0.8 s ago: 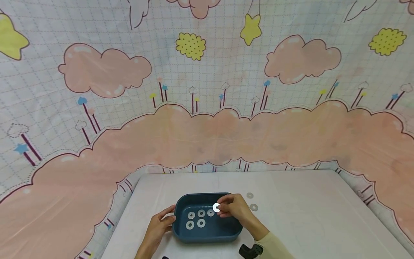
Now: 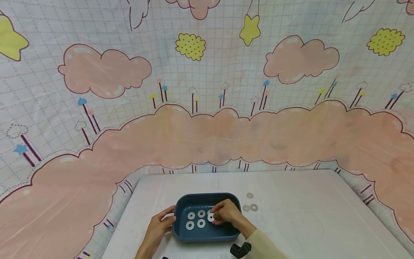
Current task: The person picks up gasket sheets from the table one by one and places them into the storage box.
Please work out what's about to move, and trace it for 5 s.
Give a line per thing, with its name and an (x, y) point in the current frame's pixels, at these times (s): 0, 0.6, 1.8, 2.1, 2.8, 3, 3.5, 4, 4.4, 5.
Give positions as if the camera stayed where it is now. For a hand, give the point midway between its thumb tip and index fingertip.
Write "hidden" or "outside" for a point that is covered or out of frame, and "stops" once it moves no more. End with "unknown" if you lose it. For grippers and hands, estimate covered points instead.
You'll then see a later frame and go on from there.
right hand: (208, 215) (208, 219) (217, 204) (224, 201) (245, 196) (249, 195) (250, 192) (248, 191) (248, 193) (247, 195)

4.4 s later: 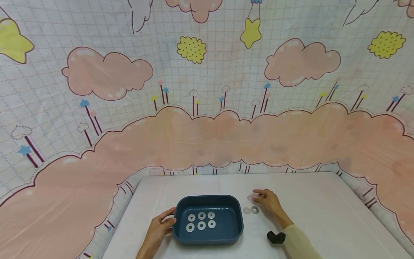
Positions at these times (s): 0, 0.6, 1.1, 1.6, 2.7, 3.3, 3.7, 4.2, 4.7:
round metal gasket: (250, 198) (251, 197) (251, 198) (254, 199) (257, 198) (251, 199) (246, 201) (233, 205) (220, 210)
right hand: (249, 195) (247, 197) (248, 198) (252, 197) (254, 195) (249, 196) (243, 197) (229, 201) (216, 207)

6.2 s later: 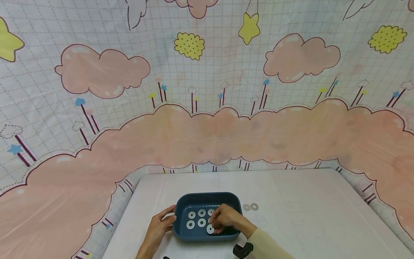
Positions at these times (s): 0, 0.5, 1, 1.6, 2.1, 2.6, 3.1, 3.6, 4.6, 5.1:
right hand: (207, 226) (209, 226) (210, 215) (217, 205) (230, 200) (243, 200) (250, 197) (251, 200) (250, 205) (251, 206)

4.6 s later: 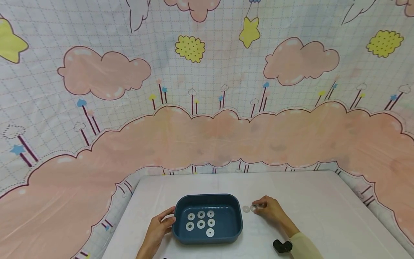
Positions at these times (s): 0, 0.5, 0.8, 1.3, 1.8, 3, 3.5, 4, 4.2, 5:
round metal gasket: (254, 208) (255, 208) (256, 208) (257, 208) (253, 203) (226, 200) (215, 208) (208, 216) (205, 220) (200, 232)
right hand: (249, 207) (250, 208) (252, 207) (254, 205) (249, 200) (223, 197) (211, 205) (205, 212) (202, 215) (197, 229)

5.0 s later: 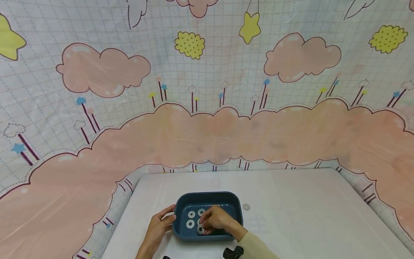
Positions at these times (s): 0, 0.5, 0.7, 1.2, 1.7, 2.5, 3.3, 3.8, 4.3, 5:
right hand: (197, 226) (199, 226) (200, 223) (207, 208) (217, 200) (241, 193) (246, 195) (243, 202) (242, 205) (245, 205)

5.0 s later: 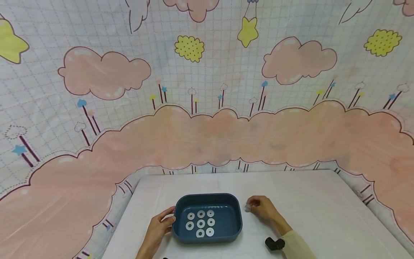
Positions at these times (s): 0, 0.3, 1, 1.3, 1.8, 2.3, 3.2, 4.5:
round metal gasket: (248, 208) (249, 207) (249, 201) (246, 198) (238, 198) (227, 202) (203, 214) hidden
right hand: (244, 206) (246, 205) (245, 199) (242, 195) (234, 195) (224, 199) (200, 212) (188, 230)

